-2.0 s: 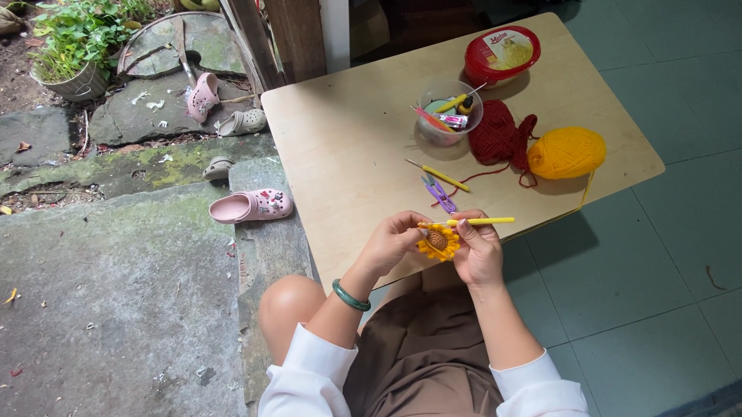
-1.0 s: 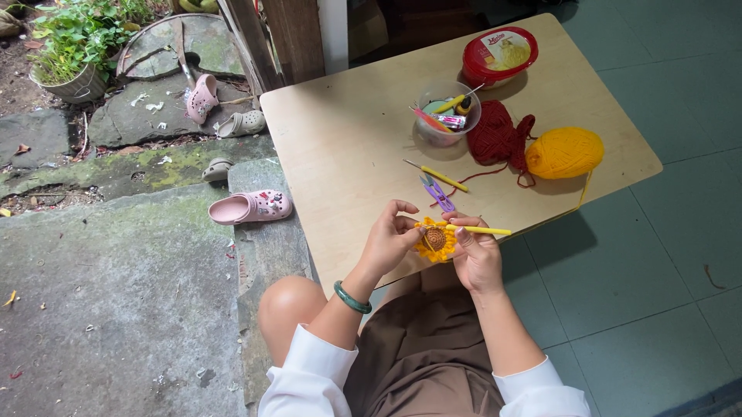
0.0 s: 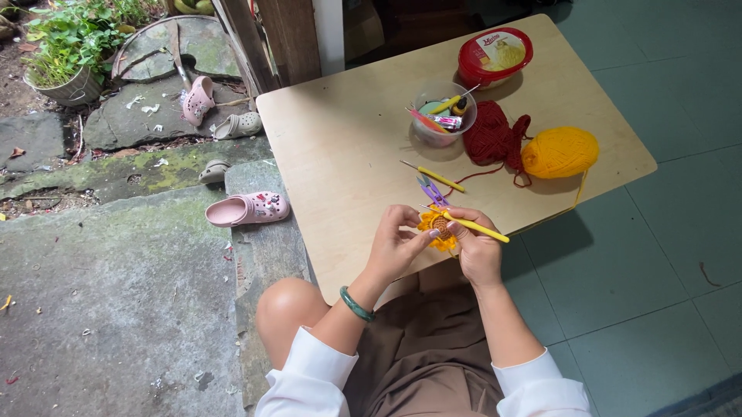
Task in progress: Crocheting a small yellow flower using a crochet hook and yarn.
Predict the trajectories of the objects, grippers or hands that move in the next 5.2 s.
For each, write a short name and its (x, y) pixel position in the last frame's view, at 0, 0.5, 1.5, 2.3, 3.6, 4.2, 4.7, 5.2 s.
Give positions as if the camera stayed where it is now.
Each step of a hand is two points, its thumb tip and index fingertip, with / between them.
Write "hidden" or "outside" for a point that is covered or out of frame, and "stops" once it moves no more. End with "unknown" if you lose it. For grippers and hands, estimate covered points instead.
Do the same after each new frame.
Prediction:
yellow crocheted flower with brown center: (439, 229) (442, 232) (438, 233) (434, 240) (425, 258) (425, 250) (436, 255) (433, 255)
yellow-handled crochet hook: (472, 225) (472, 228) (469, 238) (466, 240) (468, 253) (457, 274) (476, 256) (482, 255)
left hand: (435, 233)/(417, 223) (435, 234)/(425, 234) (422, 228)/(416, 217) (435, 237)/(426, 200) (427, 248)/(428, 210) (433, 242)/(418, 202) stops
right hand: (451, 222)/(451, 214) (448, 224)/(449, 216) (441, 231)/(440, 225) (444, 234)/(442, 229) (448, 252)/(446, 247) (439, 256)/(437, 248) (459, 251)/(460, 242) (469, 252)/(472, 239)

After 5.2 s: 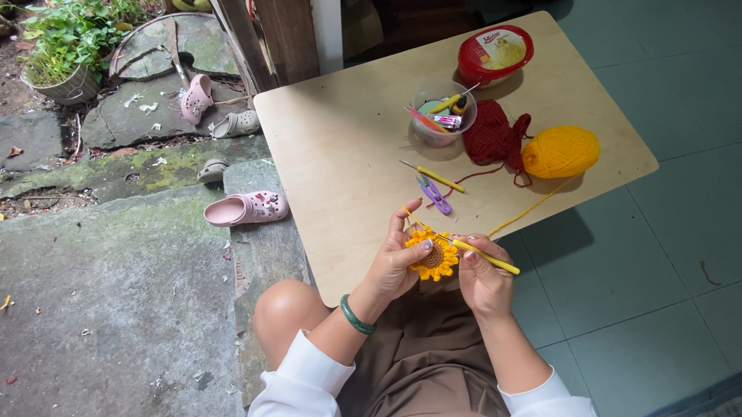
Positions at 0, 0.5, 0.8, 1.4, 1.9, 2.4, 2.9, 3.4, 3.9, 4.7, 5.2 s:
yellow crocheted flower with brown center: (432, 256) (429, 257) (429, 256) (427, 257) (418, 261) (415, 265) (416, 272) (417, 273) (423, 273) (433, 275) (440, 264)
yellow-handled crochet hook: (481, 255) (487, 257) (485, 257) (488, 258) (488, 264) (492, 270) (495, 268) (496, 265) (498, 261) (484, 276) (485, 283)
left hand: (430, 245)/(415, 203) (430, 247)/(414, 204) (429, 247)/(415, 204) (429, 249)/(416, 205) (421, 251)/(417, 207) (415, 256)/(425, 214) (418, 260)/(431, 219) (422, 262)/(431, 221) (425, 263)/(433, 219) (437, 266)/(425, 206) (443, 258)/(414, 202)
right hand: (469, 253)/(471, 240) (475, 257)/(479, 243) (474, 257)/(477, 245) (476, 257)/(477, 247) (471, 264)/(472, 256) (472, 272)/(472, 270) (477, 267)/(474, 264) (480, 263)/(476, 260) (486, 260)/(482, 255) (456, 271)/(455, 262) (456, 268)/(454, 258)

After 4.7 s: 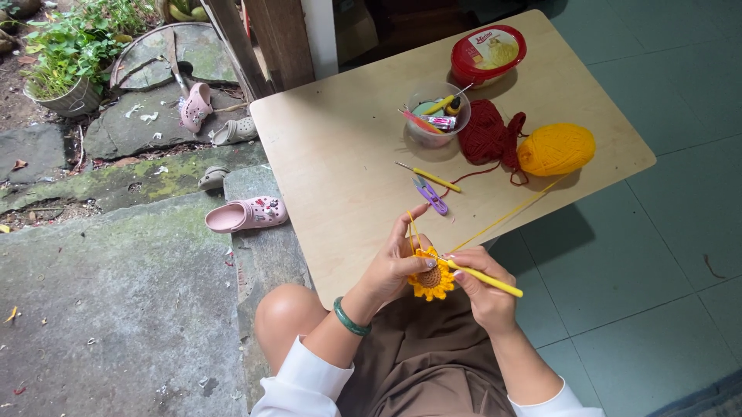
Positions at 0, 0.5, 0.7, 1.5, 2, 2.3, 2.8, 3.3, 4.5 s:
yellow crocheted flower with brown center: (430, 276) (437, 265) (435, 257) (437, 236) (463, 228) (439, 241) (434, 256) (430, 257) (443, 268)
yellow-handled crochet hook: (480, 276) (482, 282) (477, 274) (488, 265) (525, 252) (504, 257) (484, 259) (477, 264) (492, 257)
left hand: (434, 267)/(421, 207) (440, 258)/(410, 203) (439, 252)/(399, 203) (429, 254)/(415, 214) (397, 226)/(400, 240) (422, 243)/(415, 209) (436, 243)/(437, 239) (431, 245)/(428, 236) (437, 257)/(439, 247)
right hand: (453, 271)/(451, 262) (452, 268)/(450, 258) (449, 259)/(448, 250) (459, 248)/(453, 242) (486, 239)/(479, 235) (464, 249)/(456, 246) (452, 250)/(443, 249) (446, 250)/(437, 253) (459, 246)/(452, 251)

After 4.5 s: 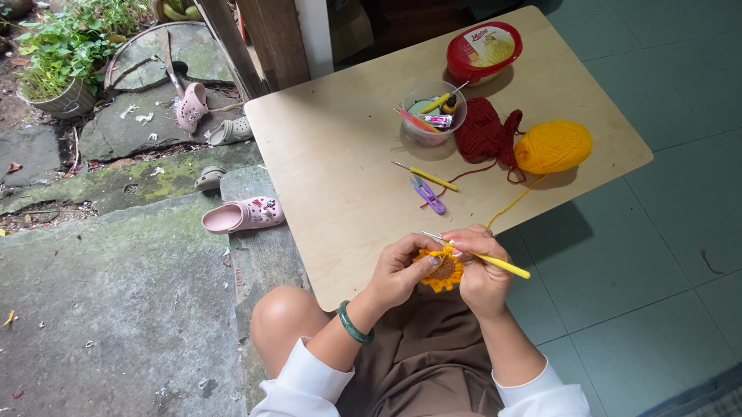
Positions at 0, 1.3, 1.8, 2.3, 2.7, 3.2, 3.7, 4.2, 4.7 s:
yellow crocheted flower with brown center: (439, 268) (418, 256) (413, 231) (396, 218) (396, 215) (396, 215) (396, 215) (403, 209) (407, 215)
yellow-handled crochet hook: (487, 258) (441, 245) (443, 215) (423, 201) (427, 201) (427, 201) (427, 201) (427, 201) (430, 195)
left hand: (434, 256)/(436, 246) (415, 242)/(421, 238) (407, 223)/(397, 206) (375, 203)/(371, 192) (305, 255)/(319, 257) (346, 268)/(344, 255) (388, 269)/(367, 238) (400, 228)/(396, 201) (399, 223)/(399, 208)
right hand: (456, 245)/(448, 250) (423, 230)/(420, 234) (426, 210)/(428, 202) (450, 208)/(454, 191) (455, 306)/(441, 295) (454, 312)/(425, 311) (445, 315)/(423, 313) (424, 228)/(428, 201) (411, 223)/(418, 204)

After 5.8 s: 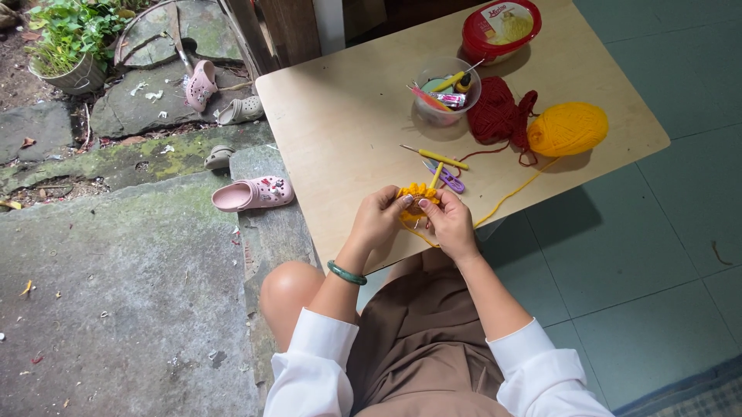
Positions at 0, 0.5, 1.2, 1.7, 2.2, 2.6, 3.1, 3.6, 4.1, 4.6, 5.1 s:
yellow crocheted flower with brown center: (417, 202) (420, 205) (422, 210) (411, 209) (410, 208) (411, 213) (407, 214) (411, 216) (409, 217) (412, 227) (412, 227)
yellow-handled crochet hook: (436, 177) (436, 175) (431, 179) (402, 172) (402, 172) (402, 172) (402, 172) (402, 172) (402, 172) (378, 182) (379, 182)
left hand: (407, 200)/(406, 203) (408, 203)/(412, 196) (403, 194)/(406, 188) (399, 211)/(402, 189) (398, 206)/(400, 191) (397, 205)/(403, 197) (390, 212)/(395, 190) (390, 206)/(395, 192) (395, 202)/(402, 189) (399, 197)/(403, 183) (390, 203)/(393, 195)
right hand: (421, 199)/(421, 196) (414, 209)/(419, 192) (414, 217)/(425, 206) (422, 213)/(438, 182) (427, 206)/(441, 174) (429, 208)/(444, 174) (418, 213)/(432, 178) (413, 219)/(429, 177) (420, 212)/(432, 176) (421, 215)/(426, 177) (421, 215)/(426, 179)

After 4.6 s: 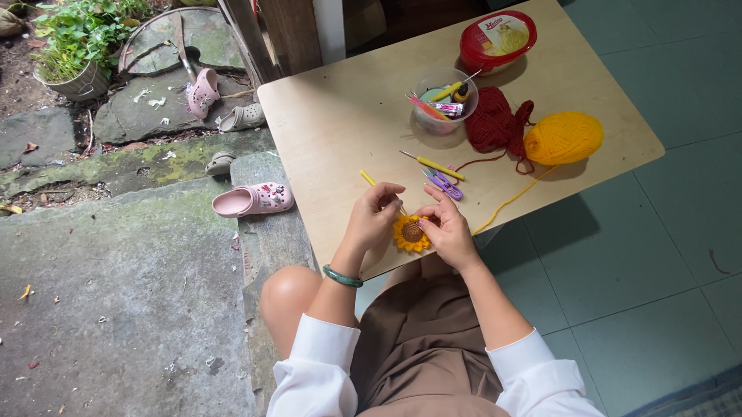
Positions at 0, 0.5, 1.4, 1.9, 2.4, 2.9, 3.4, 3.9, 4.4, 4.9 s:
yellow crocheted flower with brown center: (412, 233) (412, 233) (409, 232) (395, 229) (410, 202) (399, 198) (399, 201) (401, 210) (390, 204) (394, 215)
left hand: (399, 204)/(403, 190) (390, 209)/(393, 201) (411, 223)/(406, 219) (398, 228)/(397, 207) (402, 211)/(384, 180) (403, 208)/(395, 186) (404, 211)/(396, 188) (404, 217)/(397, 184) (395, 212)/(380, 171) (399, 223)/(398, 189)
right hand: (421, 222)/(426, 184) (421, 222)/(426, 186) (416, 222)/(422, 192) (413, 203)/(410, 193) (408, 214)/(412, 188) (419, 227)/(430, 184) (413, 237)/(417, 231) (434, 186)/(439, 183) (409, 174)/(403, 167) (408, 197)/(412, 202)

